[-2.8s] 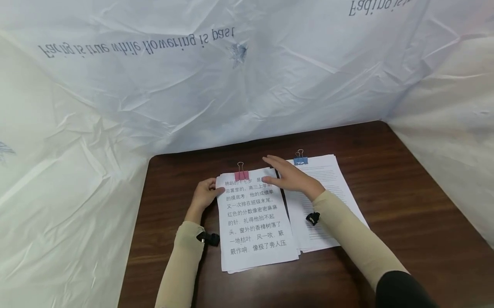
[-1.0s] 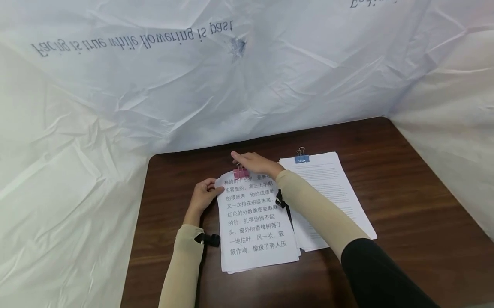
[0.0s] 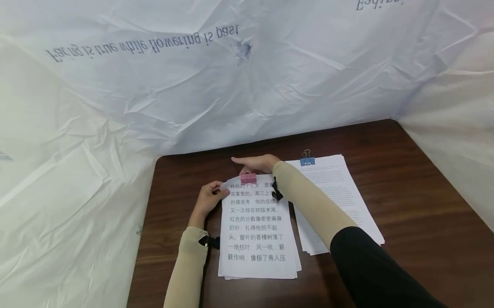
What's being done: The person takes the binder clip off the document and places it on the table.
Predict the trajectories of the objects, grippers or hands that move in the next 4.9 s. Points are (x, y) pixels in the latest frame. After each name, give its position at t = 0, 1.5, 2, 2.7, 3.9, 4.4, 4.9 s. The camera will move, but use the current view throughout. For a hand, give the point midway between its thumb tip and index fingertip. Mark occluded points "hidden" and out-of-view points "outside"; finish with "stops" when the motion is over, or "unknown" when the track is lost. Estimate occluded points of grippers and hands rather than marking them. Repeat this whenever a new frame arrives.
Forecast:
pink binder clip: (248, 179) (248, 184) (244, 185) (241, 189) (238, 180) (239, 182) (239, 185)
paper stack with large Chinese text: (257, 225) (250, 234) (250, 233) (254, 228) (255, 227) (252, 229) (252, 231)
right hand: (235, 170) (228, 186) (224, 188) (236, 173) (246, 186) (243, 187) (242, 189)

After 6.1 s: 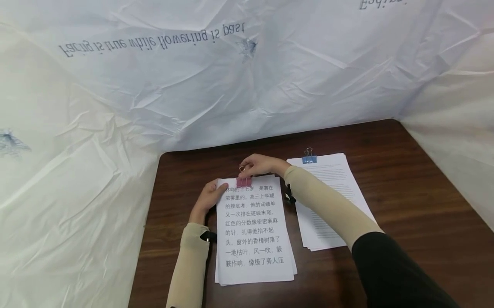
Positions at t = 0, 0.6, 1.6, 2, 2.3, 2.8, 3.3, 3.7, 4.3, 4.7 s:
pink binder clip: (244, 181) (242, 179) (242, 178) (242, 178) (242, 178) (241, 175) (241, 169) (242, 168) (243, 165) (245, 166)
paper stack with large Chinese text: (253, 228) (256, 225) (258, 223) (258, 223) (258, 223) (258, 223) (261, 222) stops
right hand: (240, 172) (236, 170) (236, 170) (235, 169) (235, 169) (235, 165) (237, 158) (237, 157) (238, 154) (241, 155)

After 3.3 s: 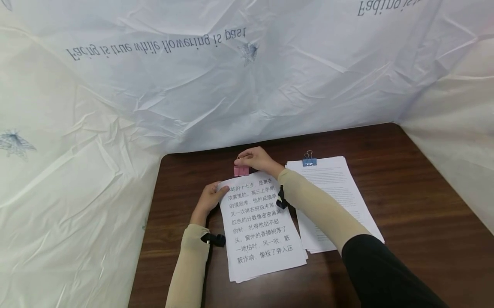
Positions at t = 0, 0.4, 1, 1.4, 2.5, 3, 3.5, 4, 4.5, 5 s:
pink binder clip: (242, 170) (243, 170) (243, 167) (246, 167) (256, 164) (263, 163) (272, 160) (280, 158) (275, 157) (264, 158)
left hand: (230, 188) (230, 188) (231, 187) (229, 184) (219, 181) stops
right hand: (237, 160) (238, 159) (239, 156) (242, 157) (253, 153) (260, 151) (270, 148) (278, 146) (274, 146) (262, 147)

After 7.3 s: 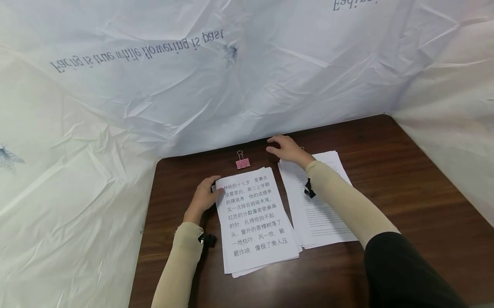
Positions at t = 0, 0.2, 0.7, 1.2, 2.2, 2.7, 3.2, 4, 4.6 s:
left hand: (221, 182) (222, 182) (250, 174) (286, 176) (291, 181) stops
right hand: (269, 144) (276, 143) (296, 142) (303, 149) (306, 149) (307, 150) (303, 150) stops

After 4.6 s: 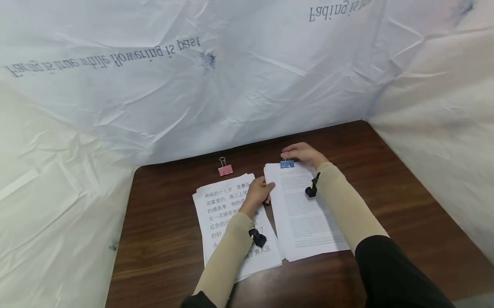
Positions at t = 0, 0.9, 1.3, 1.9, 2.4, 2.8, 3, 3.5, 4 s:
blue binder clip: (287, 163) (285, 162) (286, 161) (285, 159) (285, 157) (286, 155) (286, 152) (287, 149) (280, 154)
right hand: (284, 154) (284, 152) (284, 151) (285, 148) (288, 145) (289, 142) (290, 140) (288, 141) (280, 146)

